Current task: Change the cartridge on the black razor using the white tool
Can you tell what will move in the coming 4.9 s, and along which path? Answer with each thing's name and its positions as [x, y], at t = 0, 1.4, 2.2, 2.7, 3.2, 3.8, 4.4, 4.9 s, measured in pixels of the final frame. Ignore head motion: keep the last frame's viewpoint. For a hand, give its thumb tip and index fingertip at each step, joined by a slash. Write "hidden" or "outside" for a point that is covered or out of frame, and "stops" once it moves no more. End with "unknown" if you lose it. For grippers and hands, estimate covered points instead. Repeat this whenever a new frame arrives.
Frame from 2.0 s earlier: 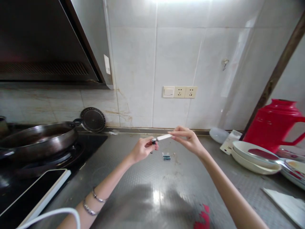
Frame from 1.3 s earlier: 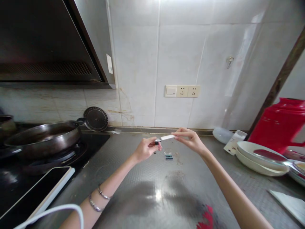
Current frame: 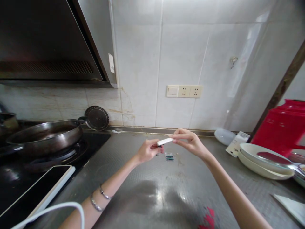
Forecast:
black and silver razor handle: [157, 148] [160, 147] [159, 147] [160, 146] [160, 146] [157, 146] [153, 137] [155, 145]
white toothbrush: [175, 139] [177, 137] [178, 138] [180, 138] [181, 137] [182, 134] [172, 136] [172, 142]
left hand: [164, 149]/[162, 150] [164, 151]/[165, 151] [164, 150]/[164, 151] [165, 150]/[164, 152] [165, 150]/[164, 152] [163, 144]/[161, 146] [153, 136]/[155, 141] [156, 138]/[158, 142]
right hand: [175, 141]/[169, 137] [176, 140]/[170, 136] [177, 141]/[171, 136] [178, 141]/[172, 137] [179, 141]/[173, 137] [181, 135]/[177, 132] [171, 135]/[168, 127] [171, 144]/[168, 135]

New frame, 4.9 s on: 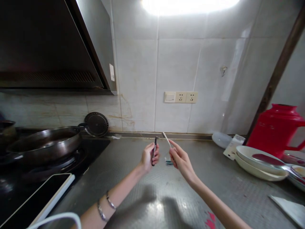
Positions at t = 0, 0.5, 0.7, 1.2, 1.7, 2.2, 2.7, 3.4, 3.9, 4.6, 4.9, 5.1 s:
white toothbrush: [171, 146] [174, 137] [170, 140] [166, 144] [165, 143] [171, 152] [169, 160] [172, 161] [173, 159] [168, 162] [171, 165] [172, 161]
right hand: [170, 148]/[167, 140] [175, 139]/[168, 133] [171, 141]/[165, 133] [167, 145]/[161, 136] [168, 146]/[160, 138] [169, 142]/[167, 150] [169, 150]/[166, 157] [171, 149]/[169, 157] [171, 147]/[169, 154] [168, 148]/[165, 154] stops

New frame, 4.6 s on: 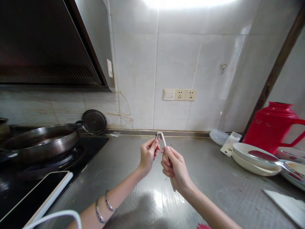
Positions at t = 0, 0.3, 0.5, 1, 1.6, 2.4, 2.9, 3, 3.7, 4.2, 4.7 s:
white toothbrush: [167, 158] [170, 162] [171, 158] [167, 162] [170, 152] [169, 155] [168, 154] [171, 150] [173, 148] [167, 153] [182, 135]
right hand: [168, 145]/[164, 151] [169, 145]/[166, 152] [169, 145]/[166, 151] [168, 146]/[165, 152] [168, 143]/[164, 148] [167, 145]/[164, 150] [167, 145]/[163, 150] [168, 143]/[165, 149] [171, 143]/[166, 148] [166, 148]/[162, 153] [180, 130]/[175, 132]

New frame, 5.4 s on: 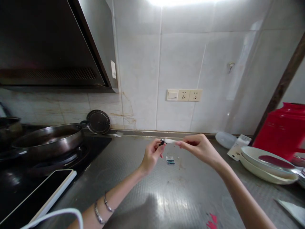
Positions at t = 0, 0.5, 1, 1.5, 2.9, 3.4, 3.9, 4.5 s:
black and silver razor handle: [161, 145] [160, 145] [158, 145] [158, 145] [163, 156] stops
left hand: [165, 145]/[165, 146] [163, 145]/[163, 149] [163, 145]/[162, 150] [163, 145]/[162, 149] [166, 148]/[167, 155] [165, 148]/[165, 155] stops
right hand: [178, 143]/[186, 152] [177, 145]/[187, 154] [176, 146]/[185, 154] [175, 141]/[182, 151] [177, 143]/[186, 150] [174, 146]/[181, 152] [174, 145]/[181, 151] [173, 146]/[179, 153]

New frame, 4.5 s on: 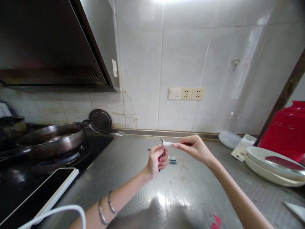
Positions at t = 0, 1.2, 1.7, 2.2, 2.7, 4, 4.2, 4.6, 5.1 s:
black and silver razor handle: [163, 154] [161, 147] [162, 149] [164, 150] [162, 150] [159, 149] [160, 150] [160, 151] [163, 152]
white toothbrush: [180, 145] [183, 148] [181, 151] [181, 157] [182, 148] [173, 159] [172, 165] [166, 169] [171, 161]
left hand: [166, 146]/[166, 154] [162, 149]/[167, 144] [162, 150]/[168, 148] [163, 153]/[168, 151] [163, 151]/[167, 150] [165, 145]/[162, 146] [165, 147]/[163, 147] [163, 148]/[164, 148] [165, 149]/[165, 150]
right hand: [175, 145]/[182, 152] [183, 150]/[174, 148] [181, 153]/[172, 151] [180, 156]/[170, 154] [182, 152]/[173, 148] [171, 149]/[168, 153] [169, 151]/[167, 159] [165, 156]/[163, 165] [168, 152]/[167, 161]

